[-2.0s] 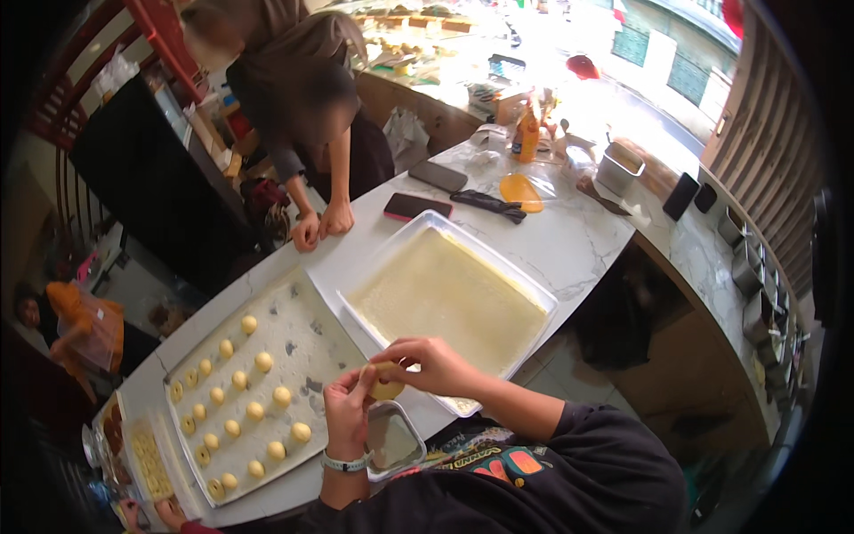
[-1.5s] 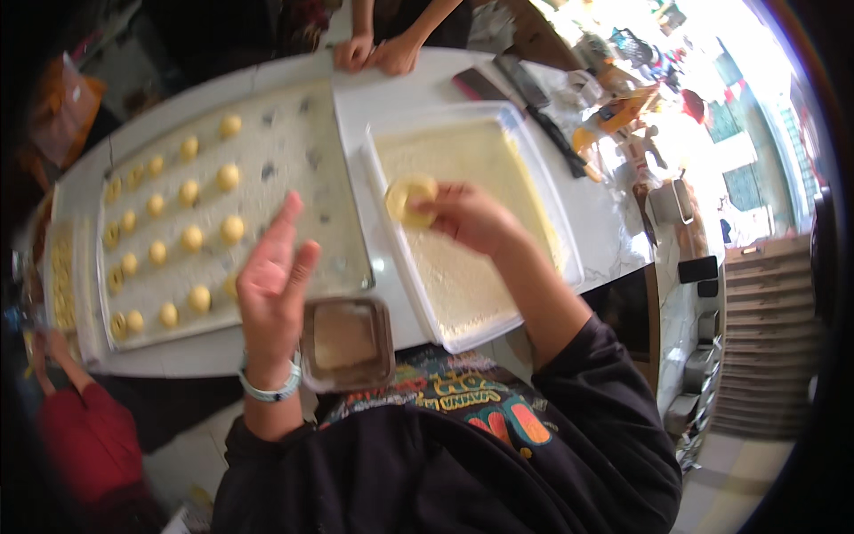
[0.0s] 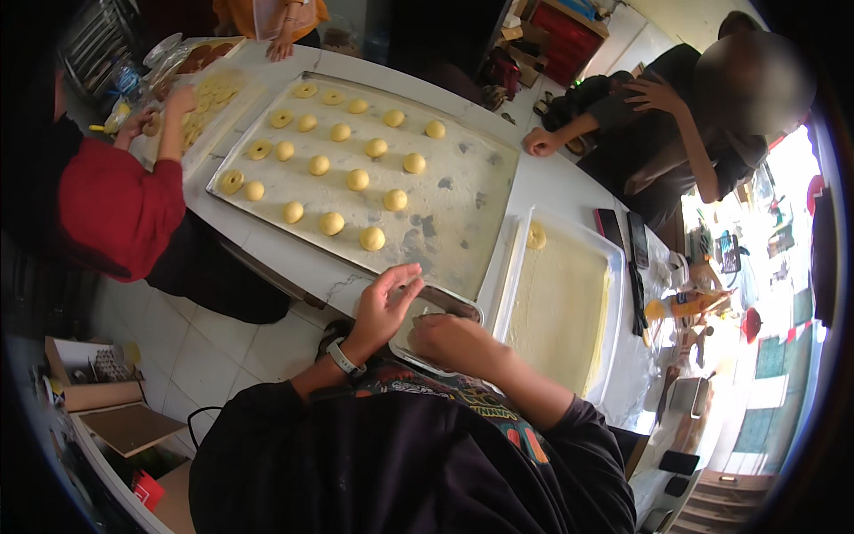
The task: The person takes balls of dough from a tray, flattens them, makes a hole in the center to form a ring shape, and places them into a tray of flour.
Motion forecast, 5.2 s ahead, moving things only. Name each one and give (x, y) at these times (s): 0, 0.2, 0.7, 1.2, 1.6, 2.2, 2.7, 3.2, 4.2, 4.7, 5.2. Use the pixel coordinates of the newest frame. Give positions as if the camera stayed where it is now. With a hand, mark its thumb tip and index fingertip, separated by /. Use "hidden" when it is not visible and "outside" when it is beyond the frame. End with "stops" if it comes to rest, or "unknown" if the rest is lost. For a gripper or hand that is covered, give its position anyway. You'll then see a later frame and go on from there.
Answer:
yellow dough piece: (372, 239) (372, 239) (372, 239) (372, 239) (368, 241) (375, 240) (445, 258) (502, 301) (447, 303) (426, 340) (429, 303)
left hand: (420, 284)/(419, 270) (363, 220)/(415, 234) (248, 290)/(288, 271) (251, 305)/(278, 287) (273, 297)/(298, 283) (335, 259)/(356, 260) (439, 259)/(445, 253) (487, 301)/(487, 282) (425, 269)/(435, 262) (424, 305)/(431, 305) (417, 282)/(422, 285)
right hand: (433, 346)/(433, 343) (409, 277)/(404, 248) (384, 273)/(366, 240) (381, 260)/(365, 234) (389, 238)/(378, 236) (380, 250)/(385, 235) (448, 290)/(454, 264) (506, 305)/(512, 286) (455, 306)/(459, 287) (427, 336)/(440, 318) (434, 298)/(439, 283)

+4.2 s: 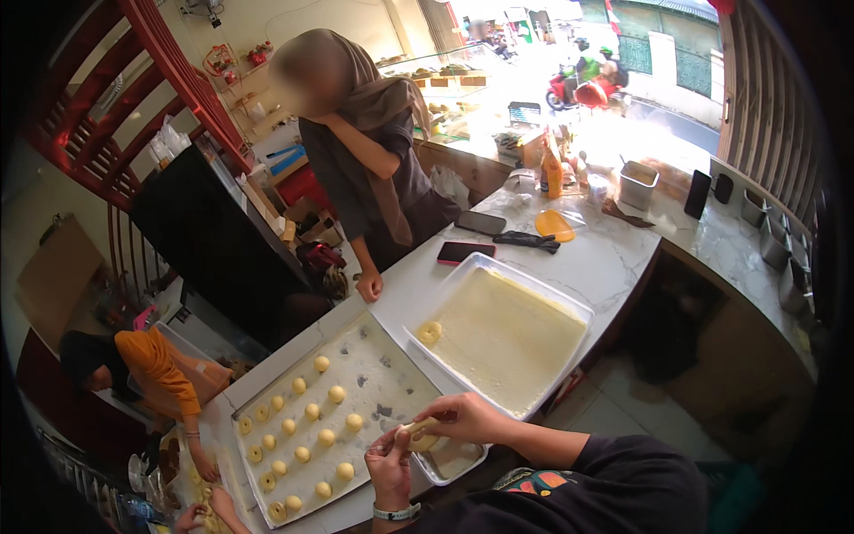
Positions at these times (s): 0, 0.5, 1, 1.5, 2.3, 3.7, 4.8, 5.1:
yellow dough piece: (420, 435) (434, 461) (419, 444) (440, 424) (456, 432) (451, 315) stops
left hand: (398, 434)/(399, 425) (419, 448)/(426, 442) (402, 445)/(410, 441) (419, 420)/(425, 413) (441, 420)/(448, 417) (387, 511)/(391, 507) (367, 490)/(372, 487) (368, 489)/(373, 486)
right hand: (429, 430)/(418, 420) (434, 460)/(427, 446) (417, 440)/(412, 430) (448, 413)/(436, 403) (459, 427)/(448, 411) (452, 312)/(446, 305) (457, 310)/(450, 309) (461, 313)/(454, 314)

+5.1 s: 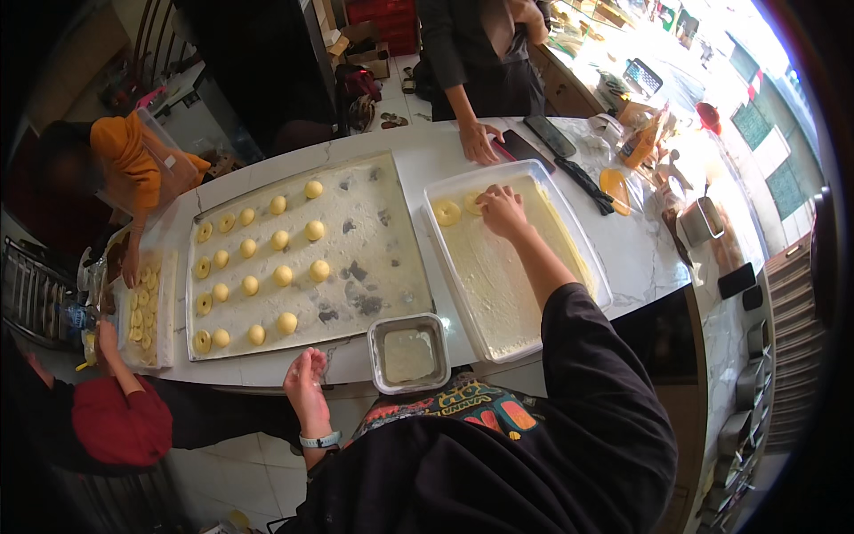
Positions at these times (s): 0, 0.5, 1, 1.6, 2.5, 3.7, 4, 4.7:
left hand: (305, 353)/(311, 351) (316, 345)/(321, 342) (339, 285)/(341, 273) (439, 471)/(443, 450) (302, 307)/(336, 300) (264, 371)/(283, 351) stops
right hand: (487, 209)/(479, 205) (484, 208)/(475, 202) (409, 361)/(392, 358) (399, 363)/(389, 355) (402, 349)/(397, 334) unknown

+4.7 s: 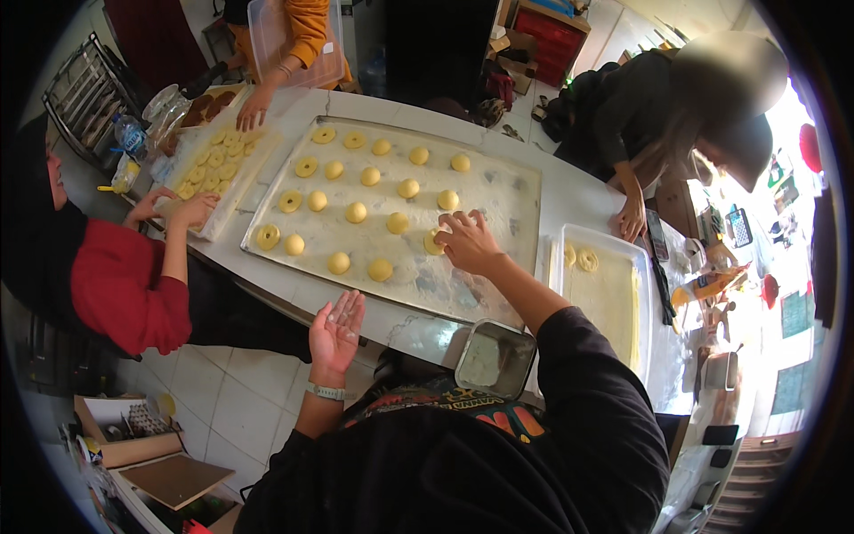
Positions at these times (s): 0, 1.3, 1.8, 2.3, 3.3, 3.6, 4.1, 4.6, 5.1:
yellow dough piece: (436, 242) (532, 297) (548, 312) (552, 317) (547, 323) (546, 325) (547, 327) (553, 324) (604, 266)
left hand: (326, 303)/(347, 292) (526, 293)/(527, 286) (537, 303)/(540, 289) (539, 303)/(542, 294) (539, 303)/(539, 303) (537, 301)/(537, 305) (540, 301)/(539, 309) (551, 302)/(546, 305) (452, 279)/(454, 278)
right hand: (447, 247)/(441, 242) (542, 302)/(547, 287) (551, 310)/(555, 296) (556, 312)/(555, 296) (555, 323)/(554, 308) (554, 324)/(553, 309) (552, 323)/(552, 308) (550, 324)/(545, 306) (604, 267)/(602, 259)

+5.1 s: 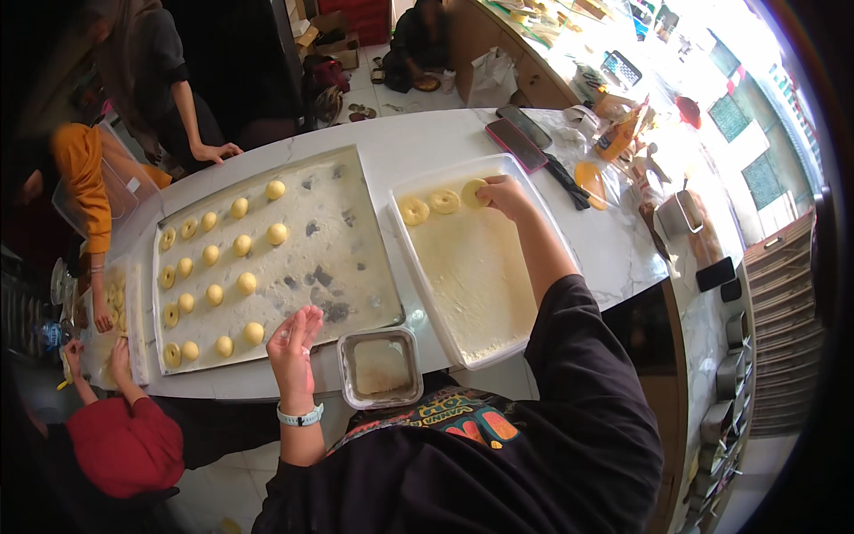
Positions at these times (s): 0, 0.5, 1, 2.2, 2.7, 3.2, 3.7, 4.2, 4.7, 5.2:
left hand: (299, 315)/(307, 309) (289, 325)/(296, 320) (290, 321)/(297, 316) (293, 322)/(302, 317) (296, 322)/(306, 318) (287, 327)/(296, 322) (300, 325)/(309, 321) (280, 312)/(311, 306) (238, 315)/(276, 292) (244, 357)/(267, 335)
right hand: (477, 193)/(474, 186) (465, 199)/(455, 194) (454, 208)/(444, 205) (453, 210)/(442, 203) (453, 205)/(444, 200) (457, 208)/(446, 203) (389, 358)/(387, 352) (364, 354)/(357, 341) (287, 256)/(282, 225) (285, 259)/(275, 229)

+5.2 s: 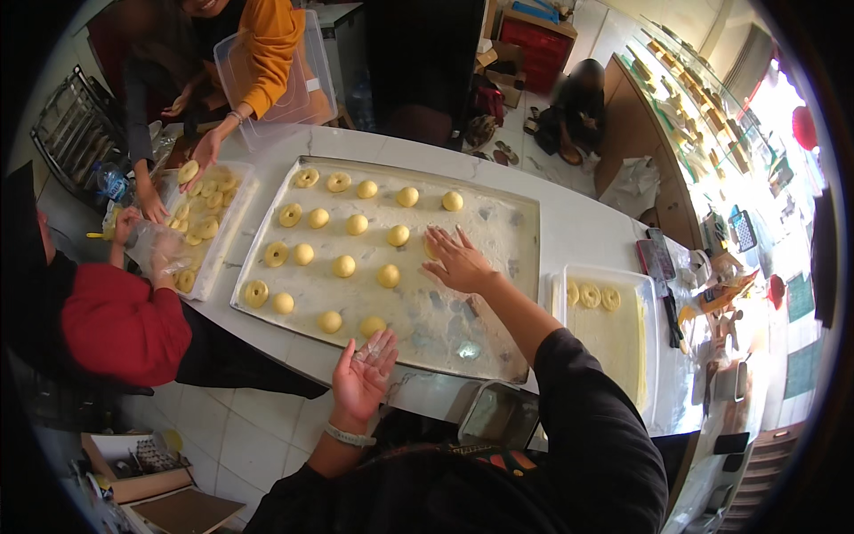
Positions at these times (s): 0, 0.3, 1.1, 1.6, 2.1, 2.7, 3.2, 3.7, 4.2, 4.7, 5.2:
yellow dough piece: (435, 247) (439, 245) (433, 270) (493, 318) (554, 368) (497, 479) outside outside (619, 510) (597, 508) (501, 504)
right hand: (429, 269)/(431, 236) (457, 246)/(444, 237) (428, 277)/(435, 266) (492, 336)/(498, 315) (562, 361)/(564, 345) (501, 466)/(502, 451) outside outside (621, 499)/(619, 489) (599, 497)/(596, 484) (503, 490)/(494, 473)

